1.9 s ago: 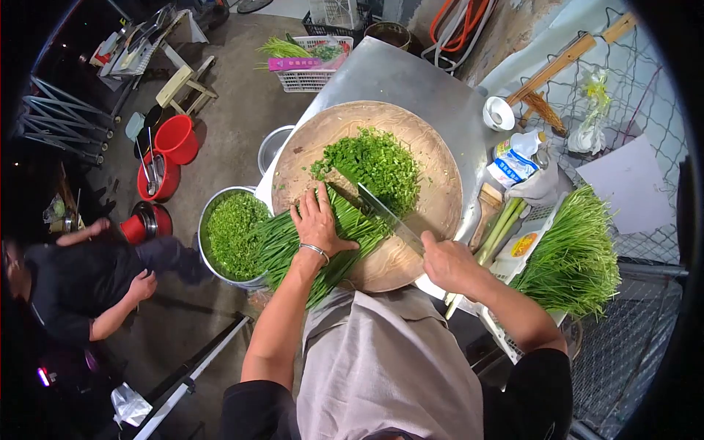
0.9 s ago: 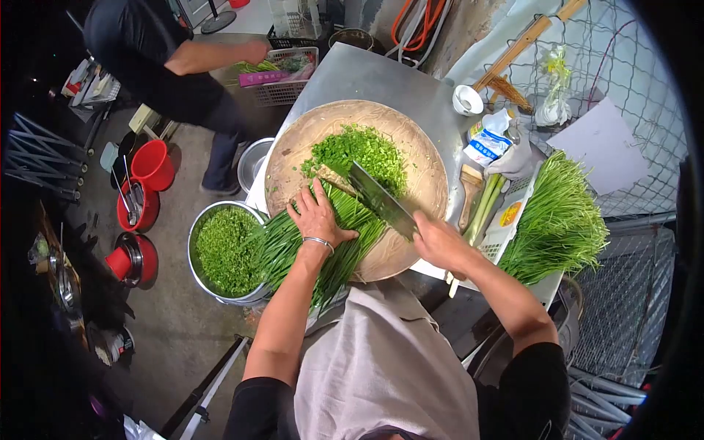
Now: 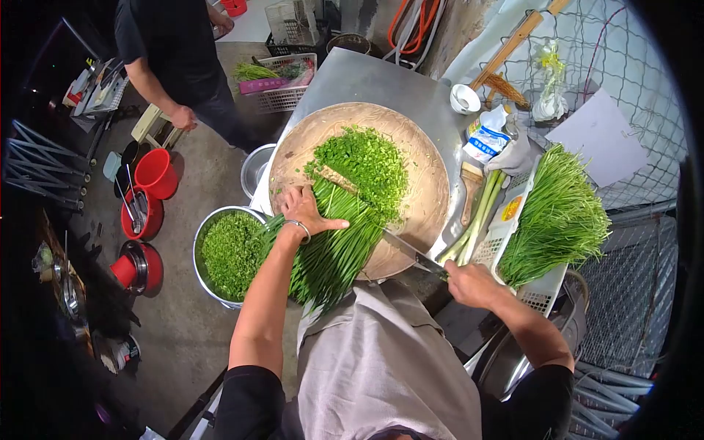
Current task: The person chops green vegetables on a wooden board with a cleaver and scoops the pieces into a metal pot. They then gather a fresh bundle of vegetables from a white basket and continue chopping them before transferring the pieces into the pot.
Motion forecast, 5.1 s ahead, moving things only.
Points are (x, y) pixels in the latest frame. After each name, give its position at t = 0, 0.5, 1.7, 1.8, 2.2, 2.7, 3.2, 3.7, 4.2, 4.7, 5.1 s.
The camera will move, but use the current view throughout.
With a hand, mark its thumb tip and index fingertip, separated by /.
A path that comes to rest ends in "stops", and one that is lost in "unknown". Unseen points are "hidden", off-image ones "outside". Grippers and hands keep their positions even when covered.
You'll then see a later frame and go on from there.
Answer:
steel cleaver with wooden handle: (409, 252) (385, 231) (362, 182) (365, 187) (338, 180) (353, 189) (338, 179) (348, 191) (336, 180) (321, 186) (338, 182)
bundle of long green chives: (328, 236) (311, 229) (306, 235) (306, 236) (305, 233) (305, 237) (302, 240) (303, 242) (299, 241) stops
right hand: (453, 278)/(452, 268) (421, 257)/(422, 247) (387, 212)/(393, 199) (394, 218)/(400, 205) (368, 214)/(373, 203) (386, 216)/(392, 202) (362, 210)/(367, 199) (378, 214)/(381, 201) (364, 208)/(369, 195) (355, 211)/(359, 201) (364, 202)/(366, 189)

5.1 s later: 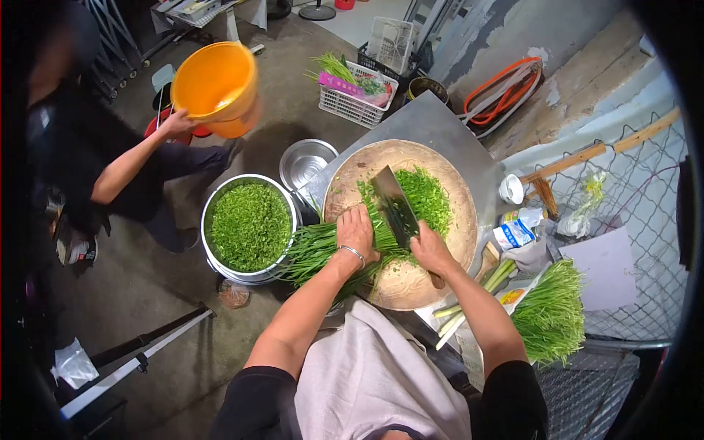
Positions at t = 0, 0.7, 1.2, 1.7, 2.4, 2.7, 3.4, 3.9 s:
bundle of long green chives: (336, 249) (352, 233) (348, 233) (349, 232) (352, 225) (352, 228) (349, 228) (344, 235)
left hand: (376, 255)/(361, 205) (389, 261)/(370, 200) (397, 266)/(376, 210) (389, 243)/(379, 212) (391, 248)/(373, 202) (398, 259)/(377, 196) (412, 241)/(400, 224) (411, 259)/(413, 250)

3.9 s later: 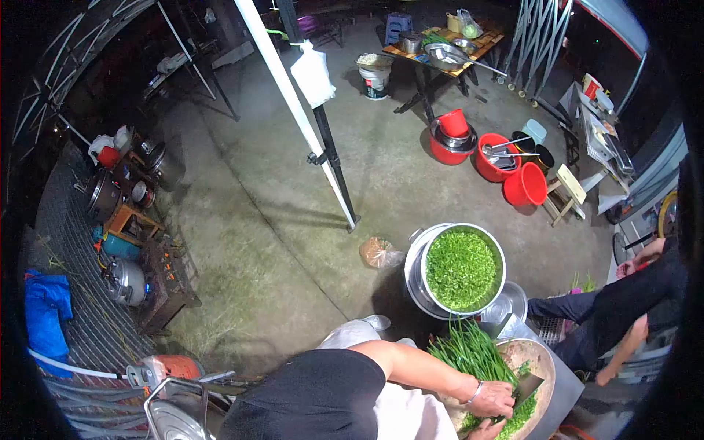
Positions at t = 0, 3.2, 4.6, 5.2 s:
steel cleaver with wooden handle: (525, 392) (527, 392) (515, 422) (505, 399)
bundle of long green chives: (475, 359) (481, 369) (461, 361) (455, 366)
left hand: (493, 418)/(502, 417) (442, 286)/(446, 275) (473, 398)/(516, 376) (485, 389)/(512, 374)
right hand: (486, 418)/(500, 416) (482, 420)/(501, 419) outside (483, 418)/(486, 420)

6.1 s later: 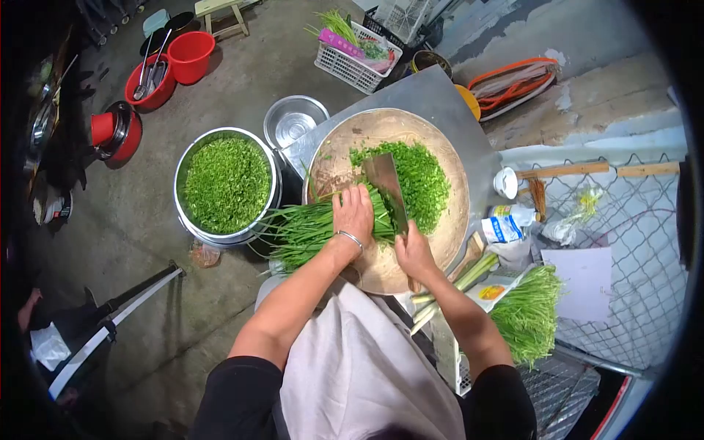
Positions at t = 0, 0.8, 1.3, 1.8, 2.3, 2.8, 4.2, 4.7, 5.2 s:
steel cleaver with wooden handle: (389, 198) (389, 194) (394, 212) (404, 212) (379, 200) (397, 226) (384, 192) (418, 226) (392, 208)
left hand: (364, 230)/(356, 187) (363, 238)/(352, 187) (363, 236)/(352, 185) (361, 246)/(346, 187) (360, 244)/(347, 191) (357, 245)/(345, 191) (371, 237)/(362, 187) (373, 242)/(363, 189) (373, 243)/(362, 188)
right hand: (397, 236)/(404, 227) (398, 233)/(404, 224) (409, 247)/(416, 237) (422, 254)/(428, 243) (388, 242)/(395, 232) (417, 261)/(422, 248) (403, 226)/(410, 221) (439, 264)/(446, 255) (401, 247)/(408, 238)

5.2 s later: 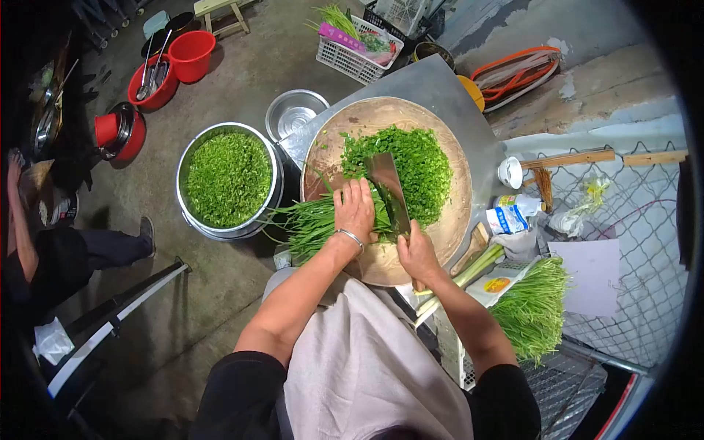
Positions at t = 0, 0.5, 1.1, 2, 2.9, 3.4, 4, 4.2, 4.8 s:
steel cleaver with wooden handle: (391, 197) (403, 218) (399, 211) (389, 220) (374, 210) (386, 194) (377, 201) stops
left hand: (372, 233)/(359, 177) (361, 213)/(353, 182) (360, 236)/(347, 182) (357, 242)/(344, 187) (354, 246)/(340, 190) (370, 235)/(353, 182) (367, 233)/(351, 192) (368, 233)/(349, 193) (363, 228)/(348, 195)
right hand: (400, 236)/(408, 228) (420, 256)/(426, 244) (418, 253)/(425, 242) (409, 257)/(416, 245) (388, 249)/(395, 237) (404, 230)/(411, 220) (392, 242)/(400, 231) (393, 238)/(401, 229) (386, 242)/(394, 232)

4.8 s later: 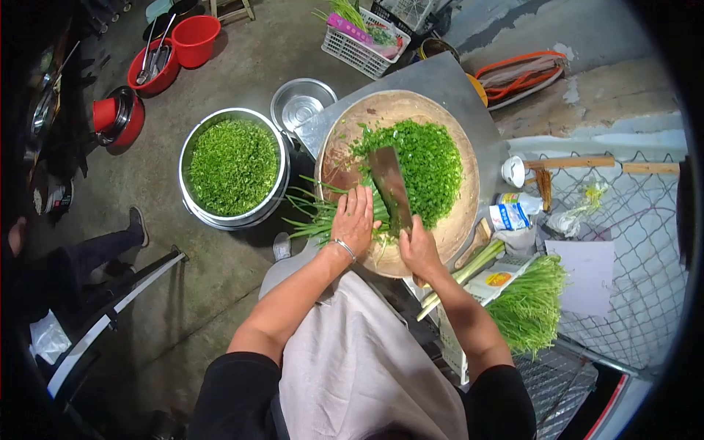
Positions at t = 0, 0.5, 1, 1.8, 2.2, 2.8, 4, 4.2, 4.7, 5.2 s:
steel cleaver with wooden handle: (392, 194) (392, 208) (396, 183) (395, 195) (385, 203) (383, 194) (390, 205) (400, 205) (383, 215) (405, 211)
bundle of long green chives: (341, 214) (339, 218) (350, 211) (355, 216) (350, 218) (346, 222) (355, 219) (356, 220) (353, 222) (364, 212)
left hand: (378, 219)/(366, 185) (370, 223)/(359, 189) (378, 219)/(369, 181) (369, 213)/(374, 202) (365, 215)/(368, 208) (368, 223)/(366, 212) (364, 231)/(365, 223) (363, 230)/(365, 224) (362, 231)/(362, 224) (367, 227)/(367, 218)
right hand: (401, 234)/(409, 224) (407, 243)/(414, 233) (415, 219)/(422, 209) (409, 231)/(416, 222) (407, 239)/(413, 230) (402, 225)/(408, 216) (409, 241)/(415, 232) (417, 242)/(424, 232) (407, 249)/(413, 239) (421, 247)/(428, 237)

